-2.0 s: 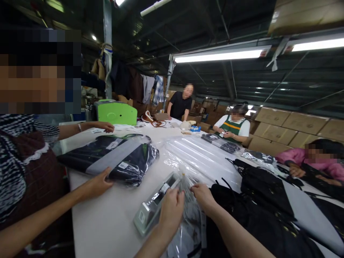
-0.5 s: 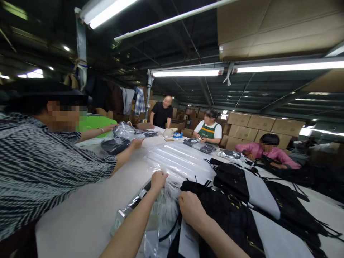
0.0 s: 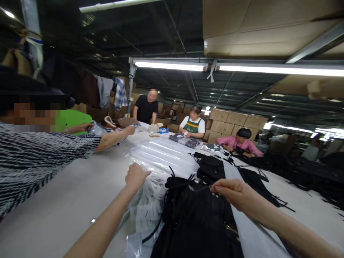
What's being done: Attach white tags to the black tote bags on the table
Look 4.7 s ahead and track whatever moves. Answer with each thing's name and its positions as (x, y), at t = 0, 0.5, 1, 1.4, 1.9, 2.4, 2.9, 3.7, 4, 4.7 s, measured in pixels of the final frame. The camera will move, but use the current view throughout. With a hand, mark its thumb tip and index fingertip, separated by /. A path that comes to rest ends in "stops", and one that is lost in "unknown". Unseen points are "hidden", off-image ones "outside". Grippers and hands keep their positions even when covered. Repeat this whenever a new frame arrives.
white paper hang tag: (245, 237) (280, 257) (251, 236) (255, 238) (260, 242) (242, 232) (239, 224) (240, 220) (241, 227) (222, 217)
left hand: (149, 170)/(141, 167) (207, 186)/(211, 189) (207, 193)/(213, 187) (209, 193)/(214, 187) (209, 193)/(214, 188) (209, 193)/(216, 188) (205, 187)/(209, 190) (204, 187)/(205, 190) (208, 186)/(206, 187) (216, 198)/(211, 194)
right hand: (213, 187)/(212, 196) (254, 195)/(248, 202) (242, 187)/(236, 191) (230, 189)/(225, 193) (246, 190)/(243, 194) (230, 188)/(227, 193) (222, 194)/(217, 196) (237, 219)/(227, 202) (226, 201)/(226, 201) (219, 197)/(217, 194)

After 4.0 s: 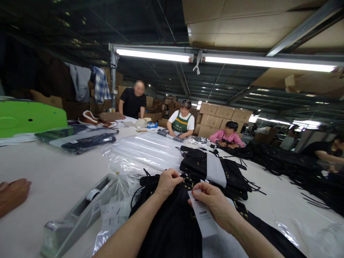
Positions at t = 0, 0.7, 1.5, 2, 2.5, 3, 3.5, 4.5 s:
white paper hang tag: (203, 215) (191, 207) (190, 208) (191, 204) (188, 206) stops
left hand: (182, 178)/(179, 180) (188, 189)/(183, 186) (185, 191)/(183, 188) (186, 182)/(185, 181) (182, 177)/(182, 178) (184, 184)/(186, 190) stops
right hand: (192, 192)/(194, 192) (191, 189)/(190, 186) (194, 185)/(191, 188) (191, 181)/(192, 186) (191, 180)/(190, 185) (190, 181)/(190, 185) (188, 182)/(187, 186) (188, 185)/(187, 188)

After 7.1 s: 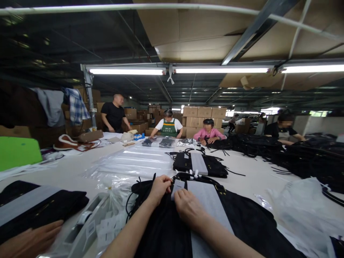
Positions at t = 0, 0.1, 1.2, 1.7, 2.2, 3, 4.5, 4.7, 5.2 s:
small tag in clear plastic sleeve with white ribbon: hidden hidden outside outside outside (204, 209) (200, 221) stops
right hand: (179, 201)/(176, 202) (176, 201)/(173, 203) (287, 244)/(286, 239) (283, 241)/(283, 235) (305, 226)/(290, 211) (197, 208)/(189, 200) (191, 221)/(192, 212) (190, 223)/(191, 214) (191, 225)/(191, 216)

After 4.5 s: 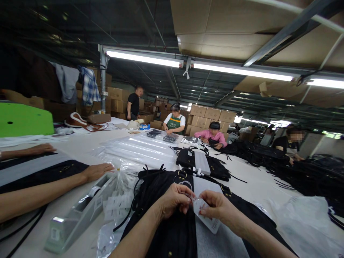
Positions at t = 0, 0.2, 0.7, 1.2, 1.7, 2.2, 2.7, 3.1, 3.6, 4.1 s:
small tag in clear plastic sleeve with white ribbon: (206, 215) (206, 215) (205, 216) (219, 228) (210, 220) (208, 220) (206, 219) (210, 210) (204, 197) (204, 199)
left hand: (192, 201)/(196, 200) (193, 199)/(195, 200) (194, 199)/(192, 201) (179, 176)/(177, 182) (180, 176)/(178, 181) (179, 175)/(178, 181) (182, 187)/(180, 185) (175, 167)/(178, 168) (180, 175)/(182, 175) (179, 177)/(184, 172)
right hand: (200, 213)/(199, 205) (199, 215)/(199, 207) (199, 217)/(199, 209) (212, 228)/(211, 220) (185, 193)/(184, 198) (184, 188)/(185, 192) (186, 189)/(187, 194) (190, 179)/(192, 184) (189, 171)/(189, 175) (188, 173)/(188, 177)

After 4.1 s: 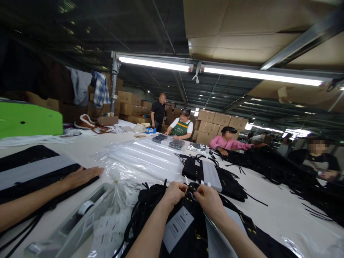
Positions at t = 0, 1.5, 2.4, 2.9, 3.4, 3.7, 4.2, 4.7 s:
small tag in clear plastic sleeve with white ribbon: (217, 233) (210, 223) (204, 218) (203, 216) (203, 217) (203, 217) (199, 212) hidden
left hand: (186, 197)/(192, 190) (179, 187)/(183, 187) (179, 185)/(181, 181) (181, 188)/(181, 181) stops
right hand: (196, 192)/(197, 198) (192, 193)/(189, 193) (185, 188)/(182, 192) (185, 189)/(182, 194) (186, 188)/(183, 194) (186, 188)/(183, 193) (184, 185)/(181, 188) (187, 187)/(183, 190)

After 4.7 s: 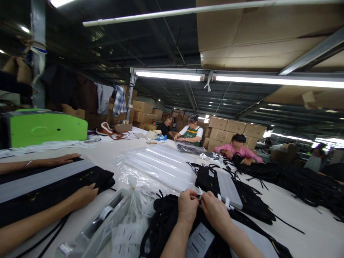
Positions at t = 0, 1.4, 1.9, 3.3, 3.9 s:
left hand: (197, 202)/(198, 196) (202, 192)/(199, 188) (201, 200)/(197, 197) (193, 225)/(202, 199) (184, 198)/(191, 182)
right hand: (204, 200)/(200, 203) (203, 210)/(205, 210) (202, 201)/(199, 203) (202, 212)/(206, 212) (219, 218)/(211, 206)

